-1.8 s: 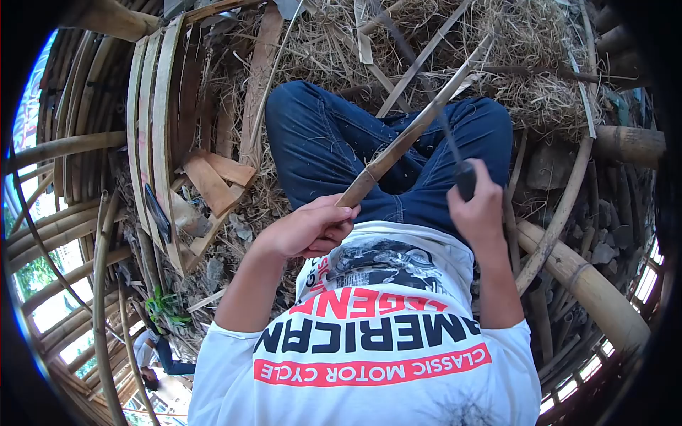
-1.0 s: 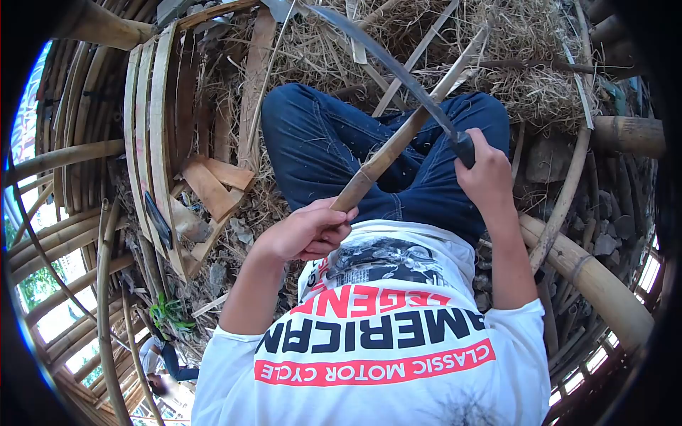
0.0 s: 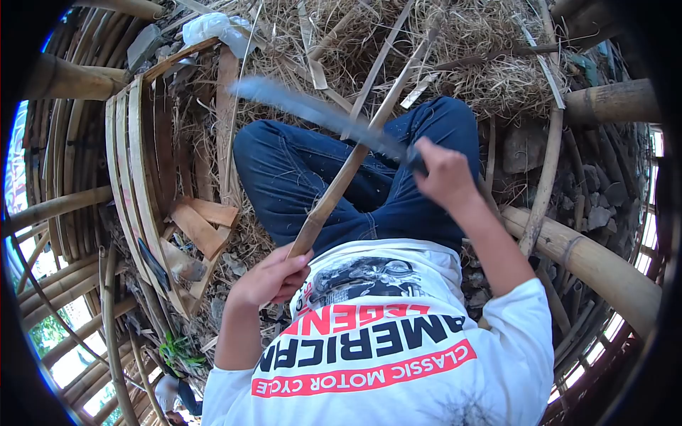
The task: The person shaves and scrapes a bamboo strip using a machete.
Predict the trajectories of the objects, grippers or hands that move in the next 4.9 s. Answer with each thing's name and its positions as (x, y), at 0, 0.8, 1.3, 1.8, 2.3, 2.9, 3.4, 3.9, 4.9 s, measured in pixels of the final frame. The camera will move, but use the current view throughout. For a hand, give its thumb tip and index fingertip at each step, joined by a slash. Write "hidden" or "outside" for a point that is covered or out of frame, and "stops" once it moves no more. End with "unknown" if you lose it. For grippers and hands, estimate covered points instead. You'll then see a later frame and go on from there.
machete with black handle: (341, 124) (449, 46) (398, 73) (425, 67) (421, 72) (418, 72) (411, 76) (411, 82) (379, 111)
long bamboo strip: (360, 152) (365, 145) (359, 140) (340, 138) (327, 141) (322, 141) (329, 133) stops
left hand: (308, 256)/(305, 264) (296, 256)/(294, 269) (310, 237)/(297, 253) (286, 226)/(275, 237) (267, 219)/(258, 223) (263, 219)/(256, 223) (266, 218)/(256, 223) (267, 217)/(258, 220) (278, 212)/(269, 216)
right hand: (416, 167)/(420, 150) (482, 93)/(488, 83) (420, 126)/(424, 135) (443, 92)/(437, 107) (442, 90)/(439, 107) (432, 92)/(426, 107) (423, 100)/(417, 115) (426, 104)/(419, 119) (400, 139)/(397, 154)

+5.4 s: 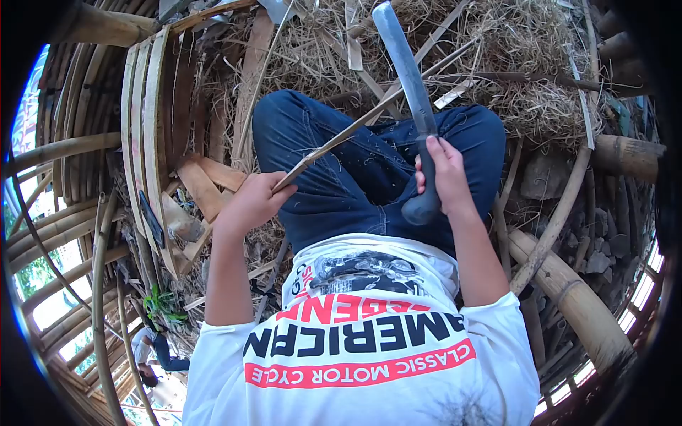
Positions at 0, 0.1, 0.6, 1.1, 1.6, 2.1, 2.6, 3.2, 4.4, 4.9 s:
machete with black handle: (420, 106) (399, 119) (421, 116) (405, 129) (394, 136) (404, 132) (392, 142) (394, 143) (379, 140) (373, 147)
long bamboo strip: (364, 119) (365, 118) (371, 113) (378, 110) (386, 104) (391, 102) (383, 108) stops
left hand: (295, 190)/(283, 193) (296, 186)/(285, 190) (306, 179)/(295, 182) (313, 176)/(301, 180) (313, 175)/(300, 181) (319, 171)/(303, 175) (315, 176)/(302, 181) (321, 176)/(308, 179) stops
right hand: (428, 137)/(418, 152) (414, 151)/(408, 166) (427, 146)/(419, 159) (426, 158)/(418, 171) (420, 164)/(413, 178) (417, 163)/(408, 177) (413, 167)/(405, 180) (408, 174)/(402, 185) (404, 169)/(391, 181) (399, 173)/(389, 186)

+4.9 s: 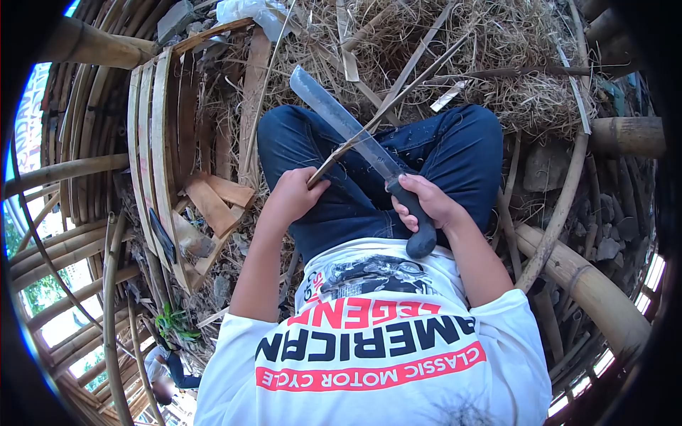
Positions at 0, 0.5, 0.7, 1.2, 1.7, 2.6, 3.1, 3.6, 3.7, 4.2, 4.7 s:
machete with black handle: (374, 152) (367, 147) (368, 148) (370, 144) (470, 104) (426, 87) (345, 145) (433, 92) (430, 86) (346, 134) (419, 67)
long bamboo strip: (383, 112) (378, 113) (379, 116) (382, 114) (382, 121) (387, 129) (395, 129) (390, 134) (381, 132) (386, 139) (388, 146)
left hand: (328, 183)/(313, 184) (329, 182)/(314, 183) (329, 182)/(316, 183) (329, 182)/(317, 182) (340, 190)/(332, 201) (335, 206)/(326, 215) (344, 205)/(334, 211) (331, 214)/(317, 219) (328, 207)/(319, 217) (334, 211)/(323, 216) (346, 219)/(338, 226)
right hand: (400, 176)/(392, 189) (394, 176)/(383, 191) (384, 214)/(388, 202) (390, 208)/(390, 200) (435, 192)/(447, 184) (467, 155)/(475, 143) (424, 188)/(425, 168) (480, 157)/(487, 143) (477, 152)/(485, 137) (427, 183)/(430, 169) (471, 123)/(476, 112)

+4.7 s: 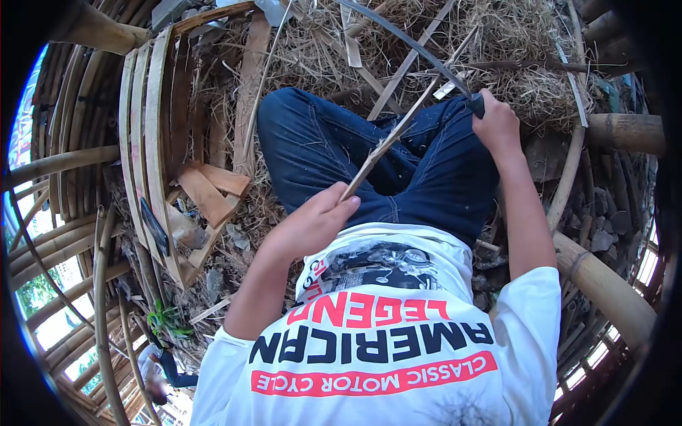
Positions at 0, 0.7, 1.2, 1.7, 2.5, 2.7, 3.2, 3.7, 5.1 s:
machete with black handle: (426, 54) (353, 139) (444, 69) (354, 142) (455, 73) (420, 106) (351, 139) (474, 74) (458, 50)
long bamboo strip: (401, 127) (401, 124) (389, 130) (394, 132) (392, 137) (388, 141) (391, 138) (388, 139) (415, 113)
left hand: (357, 201)/(348, 210) (357, 194)/(350, 208) (345, 203)/(341, 214) (351, 197)/(345, 208) (346, 205)/(340, 218) (346, 207)/(338, 213) (348, 206)/(337, 205) (342, 208)/(341, 215) (356, 202)/(349, 207)
right hand: (476, 110)/(481, 100) (433, 178)/(435, 161) (488, 121)/(492, 109) (431, 186)/(431, 168) (488, 119)/(492, 108) (447, 157)/(455, 144) (432, 184)/(433, 165) (499, 122)/(504, 110) (495, 104)/(503, 96)

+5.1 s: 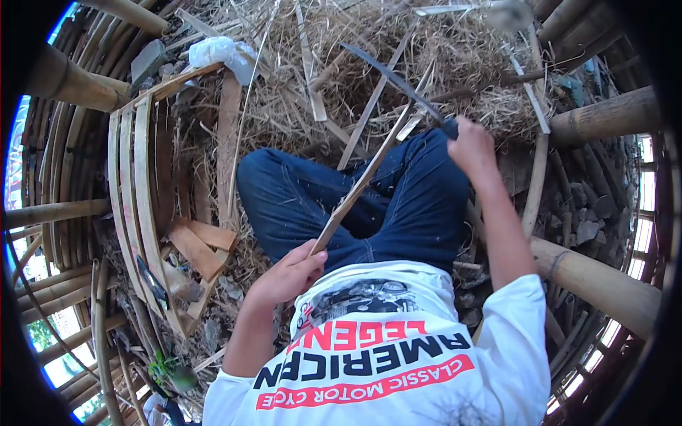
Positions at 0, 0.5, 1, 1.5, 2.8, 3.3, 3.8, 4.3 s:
machete with black handle: (411, 93) (325, 208) (407, 122) (339, 164) (390, 127) (348, 152) (319, 202) (322, 187)
long bamboo strip: (372, 167) (384, 145) (377, 154) (385, 153) (380, 165) (375, 169) (384, 167) (372, 173)
left hand: (329, 253)/(324, 258) (334, 241)/(324, 250) (329, 245)/(321, 256) (336, 244)/(319, 250) (334, 254)/(329, 263) (339, 249)/(334, 260) stops
right hand: (451, 138)/(459, 128) (383, 226)/(389, 213) (444, 173)/(449, 170) (395, 208)/(401, 204) (425, 185)/(429, 183) (405, 199)/(407, 193) (384, 250)/(388, 242) (391, 220)/(393, 216)

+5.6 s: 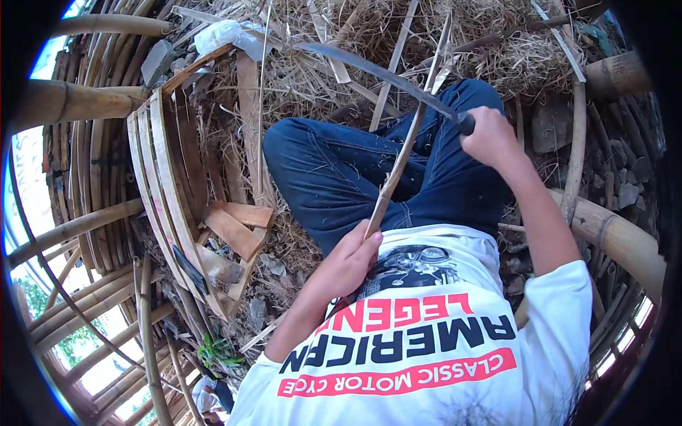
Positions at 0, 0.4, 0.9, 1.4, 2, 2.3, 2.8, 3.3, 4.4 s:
machete with black handle: (407, 86) (356, 146) (380, 108) (356, 148) (355, 135) (407, 79) (358, 153) (416, 58) (469, 34)
long bamboo strip: (406, 149) (410, 139) (405, 151) (406, 142) (395, 136) (402, 146) (399, 144) (395, 138) (397, 144)
left hand: (383, 233)/(379, 242) (381, 224)/(381, 233) (377, 229)/(369, 232) (380, 221)/(377, 227) (367, 214)/(357, 217) (373, 223)/(362, 227) (375, 217)/(363, 225) (361, 225)/(350, 231) (345, 256)/(339, 260)
right hand: (466, 134)/(467, 130) (436, 198)/(438, 191) (448, 157)/(449, 153) (429, 201)/(432, 195) (434, 164)/(435, 157) (463, 122)/(466, 117) (431, 188)/(434, 177) (463, 106)/(468, 99) (485, 79)/(486, 81)

